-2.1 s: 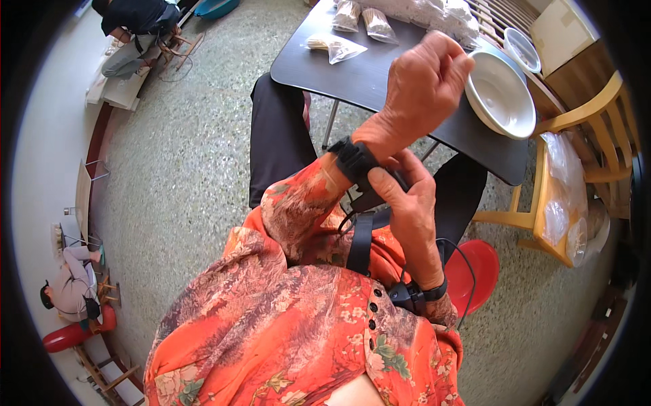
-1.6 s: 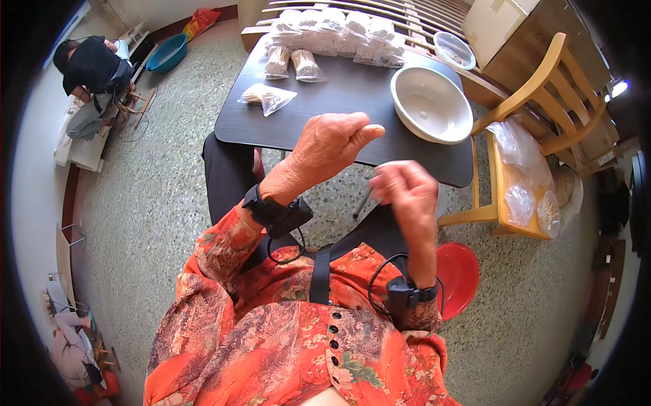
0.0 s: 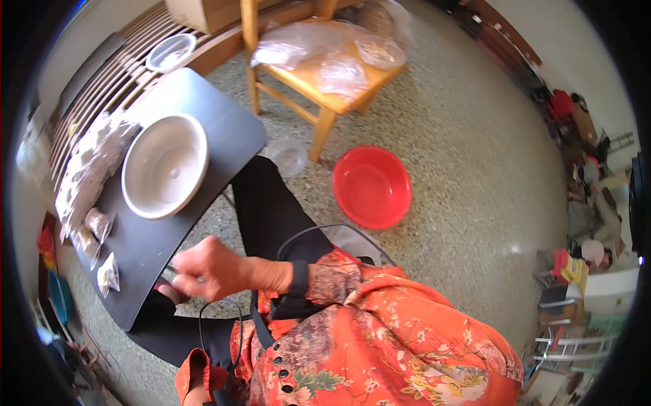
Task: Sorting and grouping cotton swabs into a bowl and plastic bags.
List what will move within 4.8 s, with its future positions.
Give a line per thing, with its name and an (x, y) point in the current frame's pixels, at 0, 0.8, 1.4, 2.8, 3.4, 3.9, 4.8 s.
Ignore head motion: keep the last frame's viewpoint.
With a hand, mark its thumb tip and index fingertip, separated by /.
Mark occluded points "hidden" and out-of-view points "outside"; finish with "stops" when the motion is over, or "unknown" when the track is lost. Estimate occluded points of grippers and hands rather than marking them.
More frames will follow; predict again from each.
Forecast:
right hand: (181, 280)/(196, 273) (250, 76)/(260, 81) (323, 105)/(329, 111) (236, 220)/(255, 223) (229, 211)/(245, 222) (246, 113)/(257, 140) (239, 133)/(258, 154)

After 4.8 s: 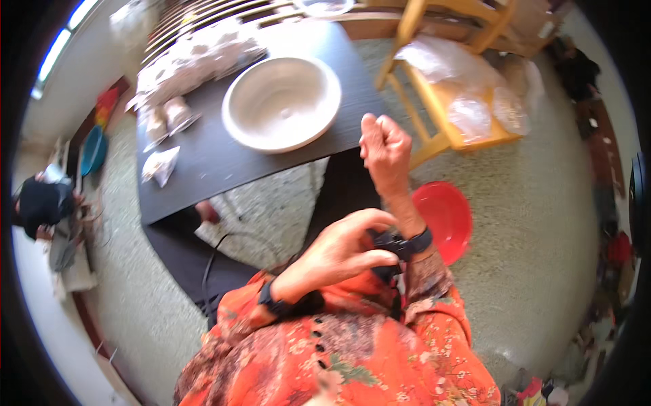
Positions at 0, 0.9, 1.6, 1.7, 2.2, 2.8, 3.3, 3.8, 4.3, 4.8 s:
clear bowl of loose cotton swabs: (511, 110) (510, 108) (381, 133) (381, 134) (380, 142) (379, 150) (381, 155) (381, 164) (414, 155) (490, 137)
left hand: (392, 260)/(392, 226) (326, 208)/(326, 204) (329, 194)/(330, 188) (336, 184)/(340, 176) (375, 169)/(392, 164) (352, 165)/(366, 151) (368, 188)/(373, 178) (372, 175)/(369, 141) (370, 179)/(375, 164) (339, 198)/(339, 198)
right hand: (365, 117)/(371, 145) (506, 123)/(503, 124) (417, 162)/(414, 143) (415, 165)/(414, 145) (410, 170)/(418, 148) (412, 178)/(410, 161) (414, 184)/(414, 164) (408, 194)/(409, 175) (439, 186)/(430, 176) (501, 158)/(493, 159)

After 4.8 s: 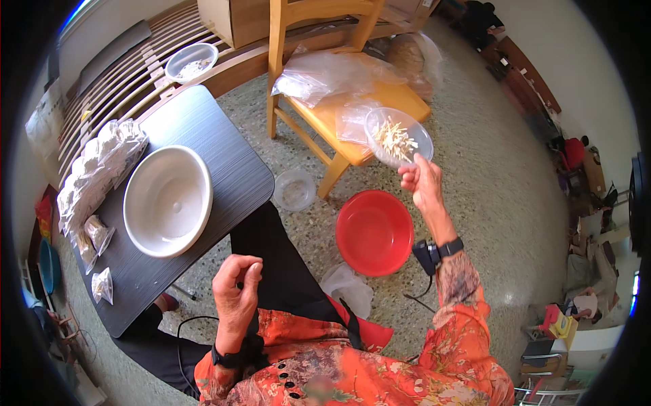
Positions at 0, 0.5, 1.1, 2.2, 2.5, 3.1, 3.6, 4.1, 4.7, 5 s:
white plastic basin: (168, 201) (168, 201) (168, 201) (197, 164) (189, 149) (187, 141) (173, 156) stops
clear bowl of loose cotton swabs: (398, 138) (403, 100) (390, 98) stops
left hand: (258, 266)/(258, 266) (259, 274)/(260, 272) (244, 262)/(253, 278) (337, 317)/(338, 305) (307, 361)/(307, 351) (257, 321)/(258, 311) (288, 311)/(280, 288) (305, 306)/(292, 279) outside outside
right hand: (417, 154)/(410, 157) (424, 112)/(413, 118) (313, 166)/(305, 172) (248, 155)/(239, 165) (234, 147)/(233, 149) (231, 135)/(233, 150) (230, 153)/(223, 173) (183, 233)/(194, 235) (216, 231)/(224, 235) (215, 261)/(223, 260)

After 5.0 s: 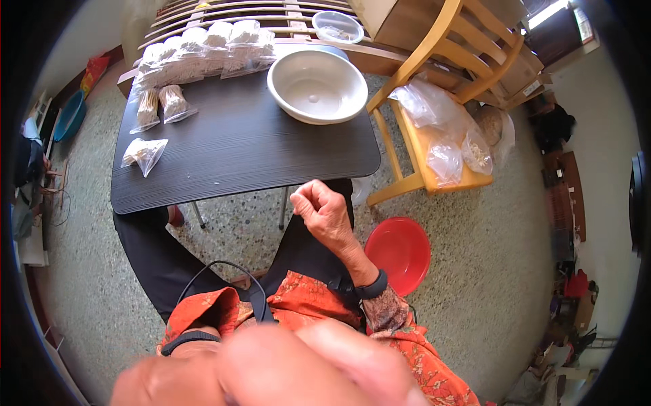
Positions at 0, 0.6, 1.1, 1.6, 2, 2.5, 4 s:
white plastic basin: (317, 86) (317, 86) (326, 87) (339, 88) (328, 85) stops
small partly filled bag of cotton swabs: (143, 153) (143, 153) (143, 153) (143, 153) (143, 153) (158, 154) (178, 140)
left hand: outside (131, 339)/(120, 363) (76, 227)/(51, 253) unknown
right hand: (299, 197)/(304, 202) (311, 188)/(313, 196) (343, 120)/(345, 128) (357, 116)/(349, 119) (266, 162)/(265, 165) (167, 152)/(177, 156) (190, 148)/(187, 118)

